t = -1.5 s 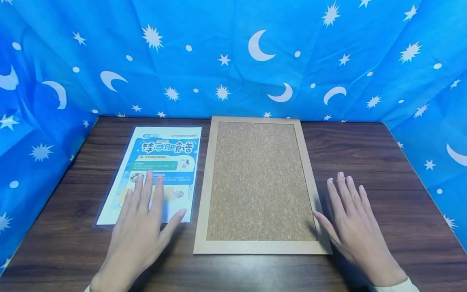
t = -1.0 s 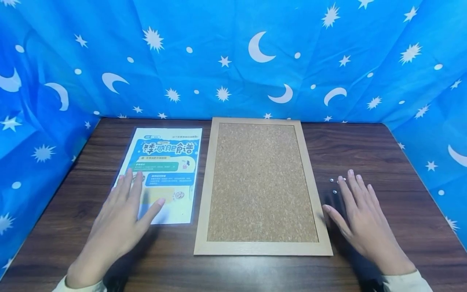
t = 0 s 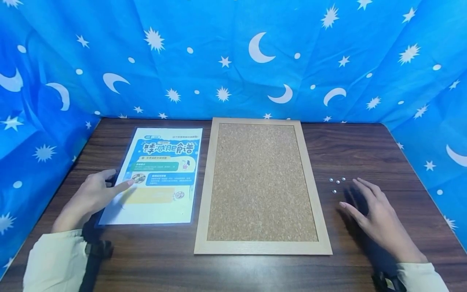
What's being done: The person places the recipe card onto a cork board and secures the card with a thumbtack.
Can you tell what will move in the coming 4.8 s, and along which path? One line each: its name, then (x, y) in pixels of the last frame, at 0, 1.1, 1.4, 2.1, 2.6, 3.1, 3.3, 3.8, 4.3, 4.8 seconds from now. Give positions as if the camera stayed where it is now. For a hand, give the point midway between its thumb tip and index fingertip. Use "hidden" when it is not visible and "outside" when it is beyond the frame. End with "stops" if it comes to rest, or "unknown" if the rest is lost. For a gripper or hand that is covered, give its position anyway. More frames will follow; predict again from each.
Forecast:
laminated recipe card: (155, 172) (156, 171) (156, 172) (142, 169) (134, 161) (163, 153) (179, 154) (213, 161) (235, 168) (251, 172)
left hand: (113, 173) (113, 186) (106, 185) (91, 182) (84, 177) (113, 168) (128, 166) (161, 171) (182, 174) (201, 178)
right hand: (334, 190) (335, 189) (335, 190) (337, 191) (337, 189) (337, 186) (335, 184) (329, 187) (323, 192) (322, 191)

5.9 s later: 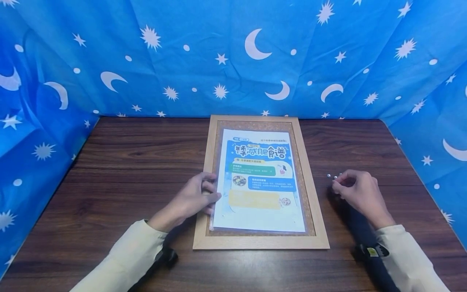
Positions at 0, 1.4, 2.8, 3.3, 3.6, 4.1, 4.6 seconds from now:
silver thumbtack: (333, 181) (283, 160) (231, 141) (230, 139) stops
left hand: (209, 185) (210, 188) (228, 202) unknown
right hand: (323, 183) (273, 162) (221, 144) (221, 138) stops

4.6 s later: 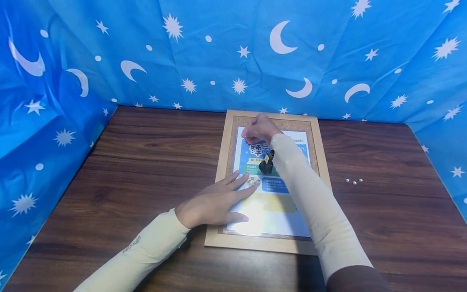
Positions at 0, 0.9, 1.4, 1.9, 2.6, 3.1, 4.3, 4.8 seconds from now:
right hand: (234, 134) (236, 132) (236, 133) (235, 134) (240, 134) (269, 140) (349, 179) (346, 179)

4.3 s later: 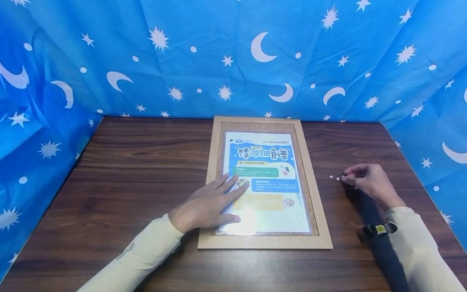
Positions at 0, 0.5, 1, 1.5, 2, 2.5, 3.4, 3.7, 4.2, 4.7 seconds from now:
silver thumbtack: (343, 177) (342, 176) (340, 171) (328, 166) (316, 163) (304, 158) (292, 145) (288, 143) stops
right hand: (331, 176) (329, 176) (328, 171) (317, 167) (306, 164) (294, 160) (280, 146) (278, 143) (277, 139) (275, 140)

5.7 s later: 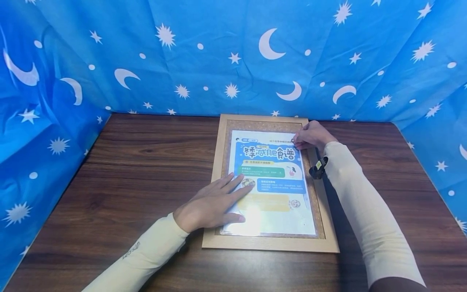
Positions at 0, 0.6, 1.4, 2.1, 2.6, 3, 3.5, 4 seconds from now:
right hand: (283, 139) (284, 139) (283, 140) (287, 138) (308, 142) (324, 161) (332, 179) (335, 176)

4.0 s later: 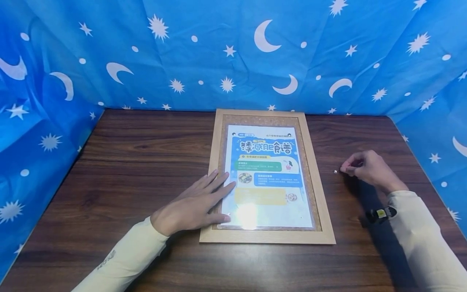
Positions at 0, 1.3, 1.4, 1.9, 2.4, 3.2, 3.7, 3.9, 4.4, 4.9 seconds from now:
silver thumbtack: (341, 170) (267, 177) (261, 179) (241, 197) (231, 205) (229, 215) stops
right hand: (331, 170) (256, 178) (251, 181) (233, 197) (225, 207) (222, 213) stops

